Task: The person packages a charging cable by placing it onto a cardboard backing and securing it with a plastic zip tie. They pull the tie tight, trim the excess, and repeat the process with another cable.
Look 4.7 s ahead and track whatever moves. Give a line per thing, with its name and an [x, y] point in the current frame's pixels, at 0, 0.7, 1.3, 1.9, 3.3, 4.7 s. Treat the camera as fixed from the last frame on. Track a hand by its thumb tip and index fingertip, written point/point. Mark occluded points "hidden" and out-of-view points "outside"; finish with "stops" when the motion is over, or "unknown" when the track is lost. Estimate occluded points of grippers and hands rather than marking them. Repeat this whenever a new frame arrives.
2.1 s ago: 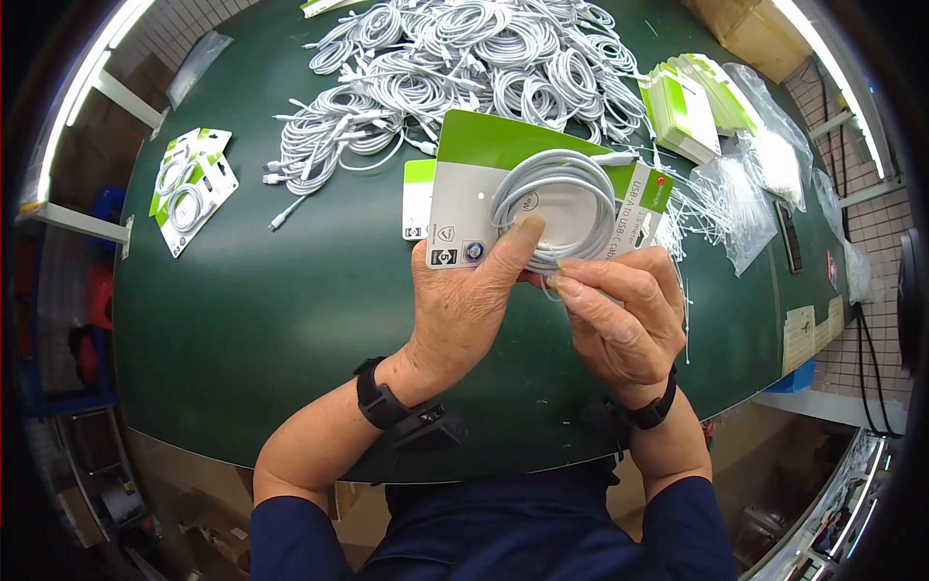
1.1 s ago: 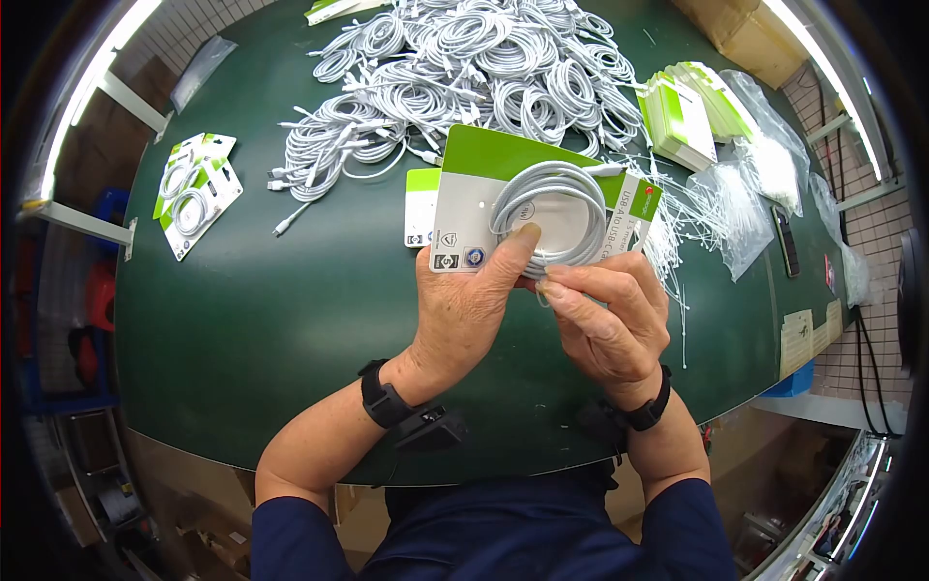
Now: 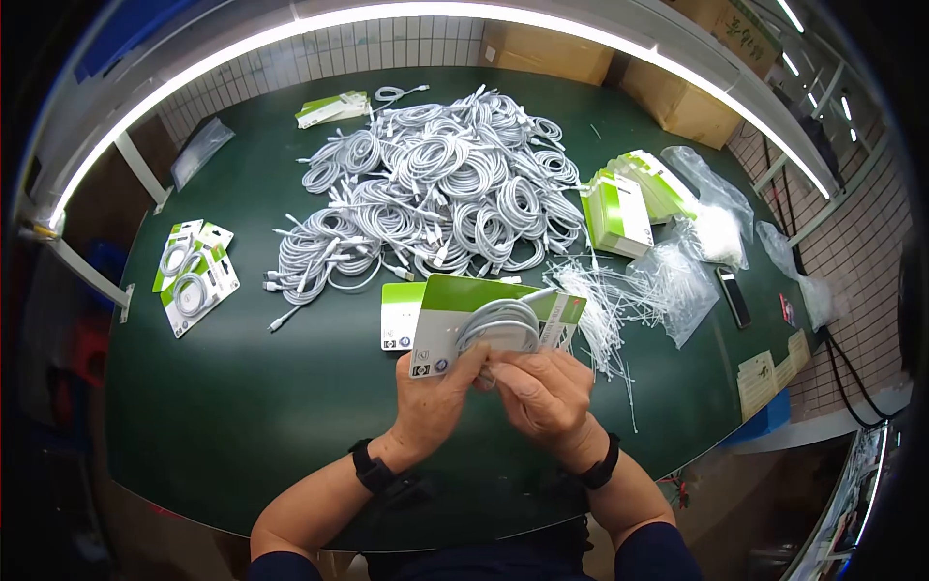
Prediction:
green and white cardboard backing card: [493, 331] [496, 332] [527, 347] [534, 375] [533, 382] [531, 407]
coiled white charging cable: [499, 331] [497, 328] [520, 356] [531, 384] [532, 395] [528, 420]
white plastic zip tie: [483, 383] [484, 388] [502, 398] [513, 413] [506, 416] [500, 426]
left hand: [484, 350]/[488, 345] [482, 354]/[487, 346] [502, 360]/[505, 340] [512, 385]/[516, 359] [508, 394]/[515, 375] [503, 410]/[518, 390]
right hand: [500, 375]/[496, 364] [505, 371]/[501, 370] [569, 308]/[559, 294] [551, 362]/[500, 353] [523, 374]/[496, 370] [509, 397]/[509, 399]

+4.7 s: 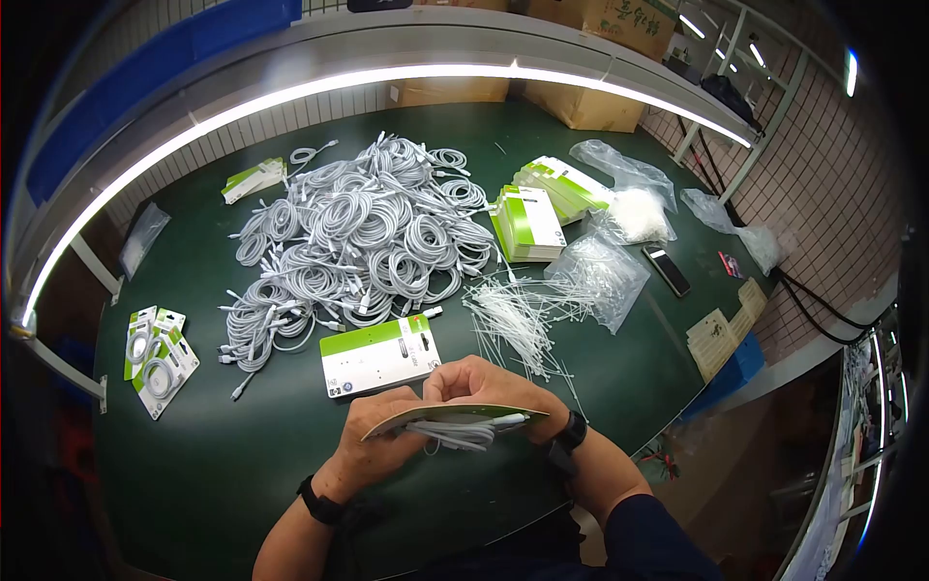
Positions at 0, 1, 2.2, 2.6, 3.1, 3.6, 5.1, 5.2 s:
green and white cardboard backing card: [456, 421] [429, 450] [402, 429] [390, 385] [379, 377] [382, 378] [413, 471] [411, 474]
coiled white charging cable: [456, 433] [440, 461] [416, 439] [391, 389] [372, 378] [382, 381] hidden hidden
white plastic zip tie: [433, 443] [421, 419] [414, 412] hidden hidden hidden [419, 410] [423, 411]
left hand: [433, 429]/[439, 409] [419, 455]/[426, 436] [405, 428]/[395, 418] [388, 405]/[385, 383] [365, 392]/[372, 374] [376, 400]/[381, 385] [424, 450]/[399, 442] [420, 453]/[397, 443]
right hand: [435, 416]/[436, 418] [416, 399]/[423, 404] [430, 396]/[435, 392] [430, 369]/[418, 339] [403, 422]/[396, 409] [402, 424]/[400, 418] [407, 426]/[414, 422] [409, 435]/[414, 430]

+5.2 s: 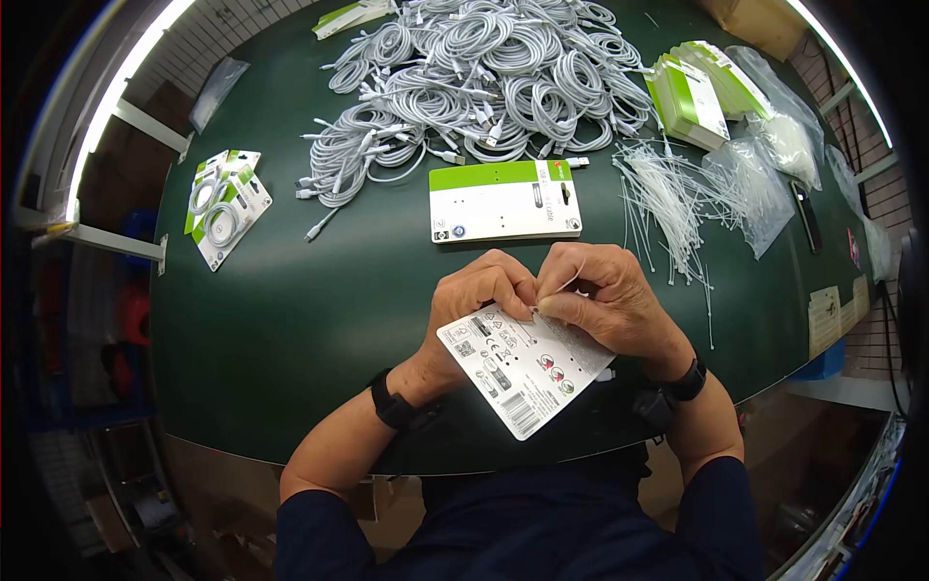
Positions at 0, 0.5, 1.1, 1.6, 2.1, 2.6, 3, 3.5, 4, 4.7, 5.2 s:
green and white cardboard backing card: [527, 365] [519, 247] [541, 275] [513, 288] [523, 286] [524, 283] [533, 282] [551, 290] [548, 290] [568, 307] [572, 313]
coiled white charging cable: hidden [523, 265] [535, 278] [513, 292] [520, 291] [523, 289] [527, 290] [533, 301] [533, 301] [554, 317] [558, 320]
white plastic zip tie: [566, 282] hidden hidden hidden [523, 251] [524, 248] [529, 248] [540, 259] [541, 258] [559, 271] [562, 277]
left hand: [545, 337]/[519, 319] [512, 270]/[508, 246] [506, 281]/[512, 206] [498, 287]/[503, 270] [497, 284]/[506, 274] [497, 284]/[511, 272] [499, 282]/[513, 272] [506, 290]/[517, 282] [508, 291]/[518, 285] [526, 305]/[536, 299] [529, 311]/[542, 305]
right hand: [540, 311]/[548, 306] [602, 234]/[577, 227] [580, 261]/[570, 228] [551, 280]/[543, 249] [553, 279]/[558, 266] [553, 280]/[566, 269] [561, 275]/[566, 256] [722, 299]/[733, 287] [664, 266]/[668, 258] [667, 233]/[670, 229] [649, 225]/[658, 219]

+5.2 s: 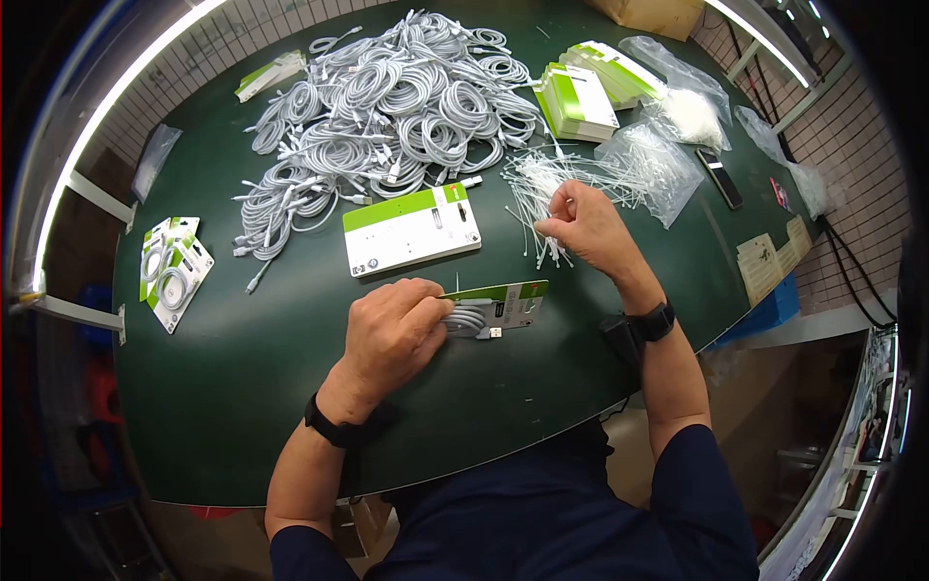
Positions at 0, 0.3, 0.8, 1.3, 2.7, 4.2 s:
white plastic zip tie: [525, 222] [503, 197] [490, 231] [473, 246] [459, 262] [466, 302]
right hand: [542, 222]/[549, 214] [510, 211]/[506, 208] [474, 218]/[462, 212] [468, 233]/[467, 243] [450, 258]/[457, 259] [455, 262]/[456, 265]

